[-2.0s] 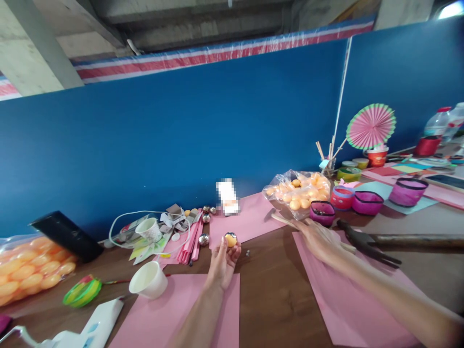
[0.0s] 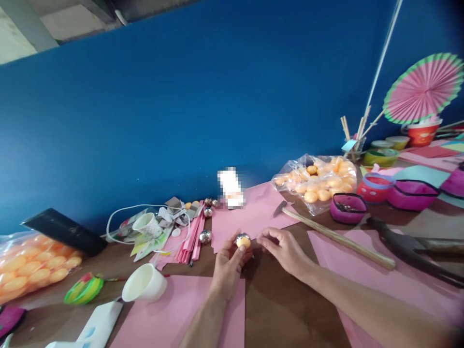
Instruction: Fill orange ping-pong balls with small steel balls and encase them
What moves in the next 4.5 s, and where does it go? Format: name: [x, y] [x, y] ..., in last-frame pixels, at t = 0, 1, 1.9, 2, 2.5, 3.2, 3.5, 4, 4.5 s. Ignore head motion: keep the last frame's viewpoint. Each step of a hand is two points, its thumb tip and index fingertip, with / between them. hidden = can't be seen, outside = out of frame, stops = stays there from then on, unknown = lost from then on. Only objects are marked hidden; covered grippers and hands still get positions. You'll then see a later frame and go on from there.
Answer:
left hand: [244, 246]/[239, 229] [249, 249]/[242, 231] stops

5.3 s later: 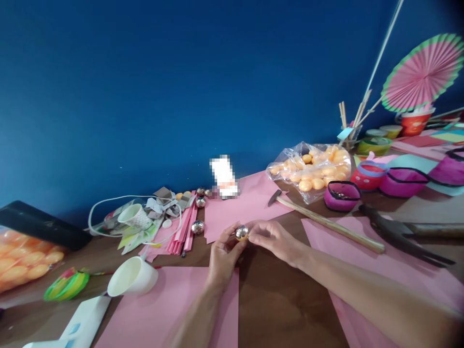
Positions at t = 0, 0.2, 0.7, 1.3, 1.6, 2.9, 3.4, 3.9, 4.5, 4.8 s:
orange ping-pong ball partly covered in metal tacks: [241, 233] [242, 233] [243, 233] [243, 234] [244, 233] [242, 233] [228, 227] [232, 229] stops
left hand: [246, 241]/[238, 223] [247, 242]/[239, 222] [246, 241]/[240, 223] [246, 241]/[240, 224] [246, 241]/[241, 225] [239, 236]/[240, 225] [223, 229]/[222, 218] [226, 231]/[226, 219] stops
right hand: [251, 236]/[252, 242] [250, 237]/[252, 241] [251, 238]/[253, 238] [251, 238]/[253, 237] [251, 238]/[254, 237] [250, 234]/[244, 225] [253, 240]/[246, 241] [253, 242]/[250, 248] [254, 235]/[252, 239] [253, 234]/[249, 235]

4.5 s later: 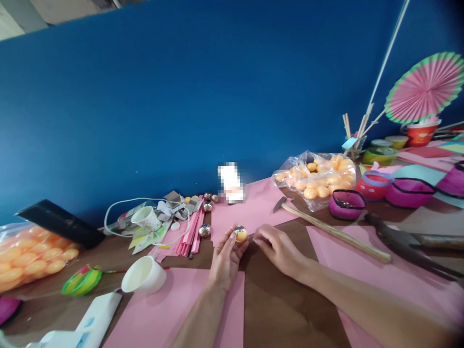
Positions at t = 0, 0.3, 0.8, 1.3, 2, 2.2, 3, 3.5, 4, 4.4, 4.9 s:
left hand: [235, 235]/[235, 224] [234, 235]/[235, 224] [235, 235]/[235, 225] [236, 235]/[235, 225] [242, 238]/[239, 224] [245, 239]/[241, 225] [250, 243]/[243, 228] stops

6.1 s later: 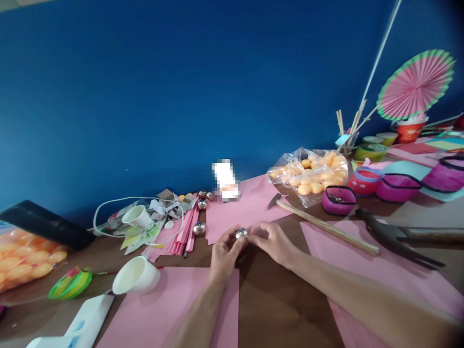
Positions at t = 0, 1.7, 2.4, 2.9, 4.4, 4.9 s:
orange ping-pong ball partly covered in metal tacks: [241, 235] [233, 231] stops
small hammer with light wooden handle: [322, 225] [295, 231] [271, 254] stops
left hand: [242, 238]/[240, 226] [227, 233]/[227, 221] [228, 234]/[228, 224] [229, 235]/[229, 223] [231, 237]/[230, 224] [228, 234]/[228, 229]
right hand: [248, 236]/[250, 237] [314, 241]/[302, 230] [298, 266]/[276, 247] [294, 262]/[276, 243] [296, 264]/[275, 245] [296, 267]/[277, 245]

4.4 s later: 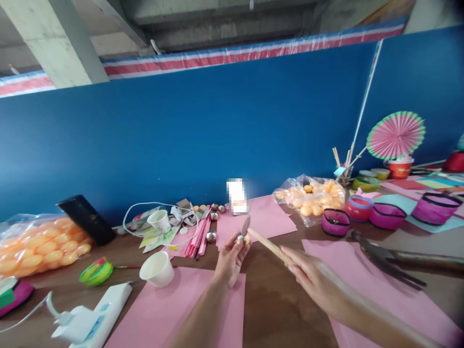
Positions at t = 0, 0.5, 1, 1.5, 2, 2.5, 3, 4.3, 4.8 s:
small hammer with light wooden handle: [277, 251] [276, 252] [276, 252] [276, 254] [274, 257] [294, 234] [300, 239] [294, 226] [294, 226]
left hand: [242, 241]/[241, 231] [239, 238]/[239, 235] [239, 239]/[239, 234] [239, 238]/[240, 239] [237, 238]/[239, 239] [235, 236]/[240, 236] [234, 236]/[244, 236] [235, 234]/[236, 227] [260, 257]/[271, 242]
right hand: [295, 263]/[279, 248] [296, 265]/[281, 248] [297, 267]/[281, 250] [296, 268]/[281, 250] [295, 272]/[279, 253] [310, 244]/[294, 230] [315, 242]/[302, 233] [252, 247]/[255, 234] [257, 250]/[253, 237]

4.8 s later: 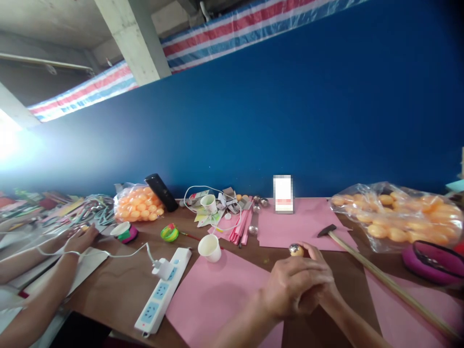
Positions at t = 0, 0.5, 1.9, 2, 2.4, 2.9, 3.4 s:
left hand: [320, 288]/[337, 277] [293, 266]/[315, 272] [231, 301]/[226, 272] [230, 301]/[225, 271] [232, 302]/[223, 271] [229, 299]/[223, 269] [233, 299]/[233, 277]

